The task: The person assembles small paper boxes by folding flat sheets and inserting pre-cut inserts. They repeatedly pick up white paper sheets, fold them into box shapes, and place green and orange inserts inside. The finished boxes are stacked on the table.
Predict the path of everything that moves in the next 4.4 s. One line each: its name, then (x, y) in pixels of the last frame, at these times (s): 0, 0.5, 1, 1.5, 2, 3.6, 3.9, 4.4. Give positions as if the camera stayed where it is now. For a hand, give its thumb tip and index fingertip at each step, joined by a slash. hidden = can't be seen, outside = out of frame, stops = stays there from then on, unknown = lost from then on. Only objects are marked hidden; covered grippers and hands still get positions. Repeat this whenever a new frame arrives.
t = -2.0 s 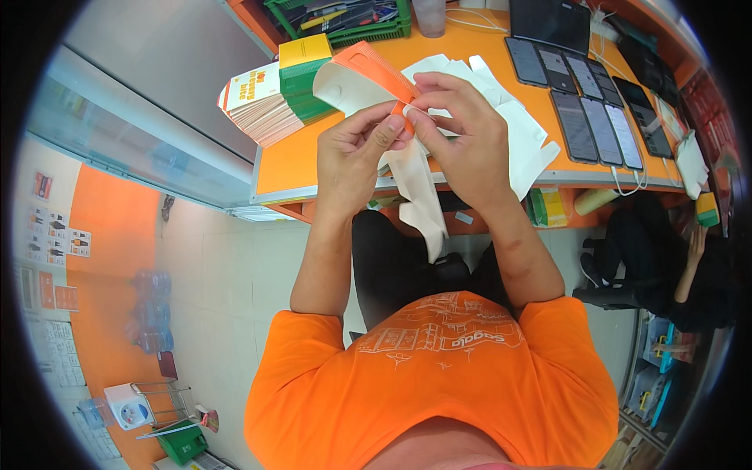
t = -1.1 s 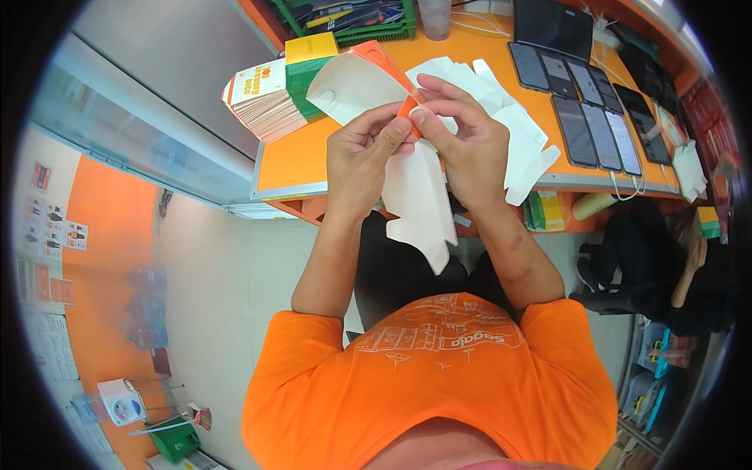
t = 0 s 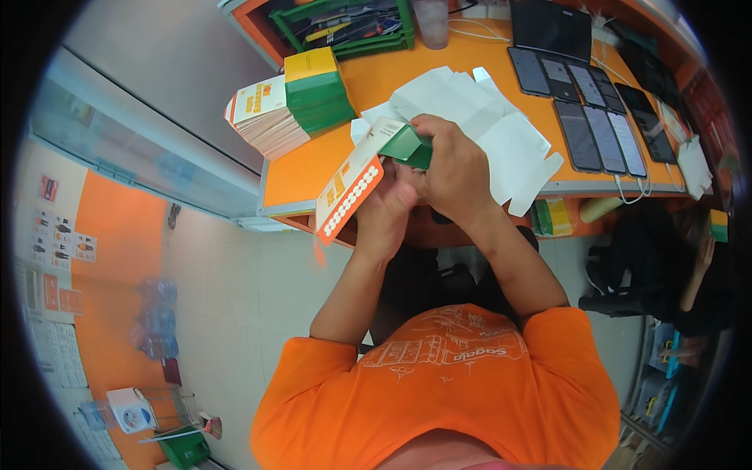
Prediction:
printed paper food box: (374, 167) (370, 142) (352, 164) (343, 160) (368, 142) (382, 146) (380, 158) (362, 151)
left hand: (398, 173)/(395, 133) (374, 125)/(373, 119) (379, 153)/(363, 130) (375, 153)/(365, 132) (388, 143)/(376, 126) (380, 132)/(370, 122) (382, 138)/(370, 124) (395, 145)/(383, 125)
right hand: (401, 164)/(421, 126) (424, 126)/(424, 119) (406, 148)/(401, 135) (402, 152)/(399, 139) (412, 172)/(385, 147) (409, 135)/(399, 110) (400, 135)/(389, 114) (400, 153)/(402, 129)

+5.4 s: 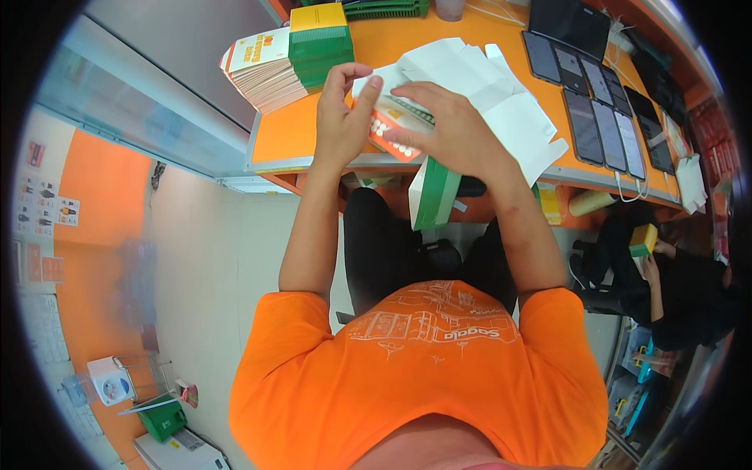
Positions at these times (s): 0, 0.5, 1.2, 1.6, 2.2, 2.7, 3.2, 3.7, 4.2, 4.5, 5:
printed paper food box: (417, 153) (439, 105) (433, 88) (419, 81) (427, 93) (428, 95) (420, 80) (419, 171) (429, 182) (426, 181) (387, 137)
left hand: (377, 82)/(369, 75) (377, 89)/(368, 66) (374, 88)/(356, 70) (385, 91)/(381, 91) (397, 121)/(395, 112) (394, 124)/(397, 120) (402, 102)/(364, 71) (393, 87)/(403, 99) (398, 88)/(408, 109) (396, 91)/(409, 118) (303, 102)/(338, 115)
right hand: (397, 122)/(404, 98) (457, 39)/(462, 24) (418, 143)/(411, 128) (432, 105)/(435, 94) (419, 127)/(423, 121) (414, 129)/(417, 126) (421, 92)/(427, 76) (460, 77)/(458, 101) (440, 82)/(440, 124) (447, 78)/(447, 122) (461, 126)/(408, 130)

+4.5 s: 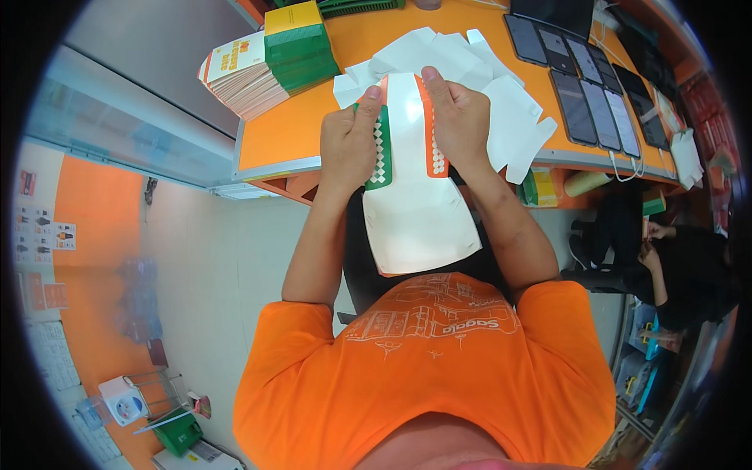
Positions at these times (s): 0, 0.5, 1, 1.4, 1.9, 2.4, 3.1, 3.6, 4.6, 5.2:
printed paper food box: (414, 176) (368, 135) (336, 104) (265, 12) (264, 44) (274, 44) (274, 56) (274, 65) (277, 60) (285, 57)
left hand: (374, 87)/(391, 113) (278, 108)/(317, 117) (296, 21)/(332, 29) outside/(222, 2) (228, 54)/(221, 52) (264, 47)/(264, 39) (269, 42)/(268, 32) (272, 50)/(274, 43) (258, 59)/(258, 60) (266, 60)/(265, 59)
right hand: (427, 68)/(431, 114) (446, 116)/(391, 125) (384, 156)/(343, 70) (318, 18)/outside (265, 37)/(283, 10) (259, 34)/(277, 7) (256, 36)/(271, 32) (259, 34)/(277, 23) (267, 34)/(283, 23) (262, 33)/(284, 24)

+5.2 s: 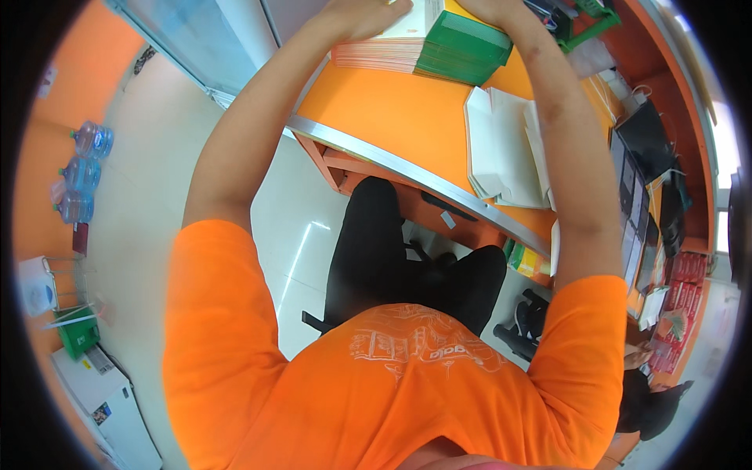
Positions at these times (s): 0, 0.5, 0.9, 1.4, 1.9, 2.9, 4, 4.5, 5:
printed paper food box: (432, 16) (423, 10) (426, 8) (411, 11) outside stops
left hand: (404, 0)/outside outside outside outside outside outside outside outside (544, 92)/(571, 90)
right hand: outside outside outside outside outside (472, 253)/(500, 249) (475, 252)/(494, 253) (474, 254)/(499, 254) (487, 261)/(504, 260)

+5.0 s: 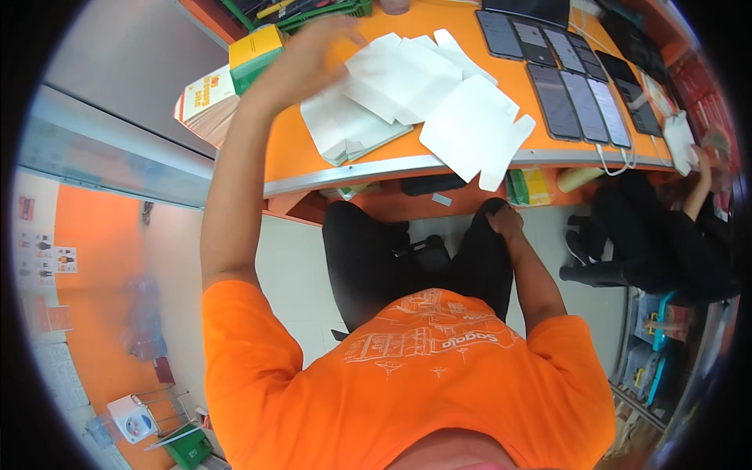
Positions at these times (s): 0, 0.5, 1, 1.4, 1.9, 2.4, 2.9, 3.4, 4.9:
printed paper food box: (441, 103) (411, 84) (379, 107) (387, 123) (432, 130) (423, 134) (426, 133) (396, 83) (319, 93)
left hand: (331, 60)/(348, 35) (366, 82)/(357, 78) (328, 116)/(333, 109) (338, 101)/(340, 100) (370, 106)/(369, 101) (371, 134)/(383, 120) (384, 151)/(391, 126) (340, 121)/(344, 88) (351, 115)/(335, 74)
right hand: (485, 215)/(505, 204) (469, 199)/(464, 173) (400, 102)/(394, 88) (393, 118)/(389, 105) (415, 118)/(406, 112) (405, 139)/(401, 135) (408, 138)/(408, 122) (394, 144)/(434, 82) (351, 130)/(342, 96)

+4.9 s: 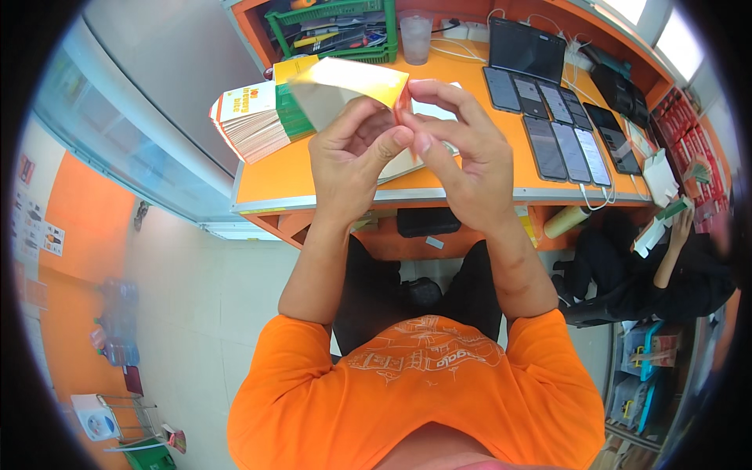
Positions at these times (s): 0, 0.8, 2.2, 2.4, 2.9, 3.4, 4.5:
printed paper food box: (382, 112) (406, 109) (391, 148) (385, 140) (366, 144) (362, 154) (381, 157)
left hand: (410, 131)/(398, 100) (431, 146)/(427, 123) (404, 138)/(402, 124) (395, 138)/(395, 123) (334, 127)/(353, 108) (418, 194)/(407, 154) (383, 144)/(382, 132)
right hand: (409, 141)/(406, 115) (456, 98)/(446, 101) (416, 135)/(419, 126) (408, 148)/(409, 130) (436, 159)/(431, 102) (408, 165)/(416, 122) (426, 133)/(422, 124)

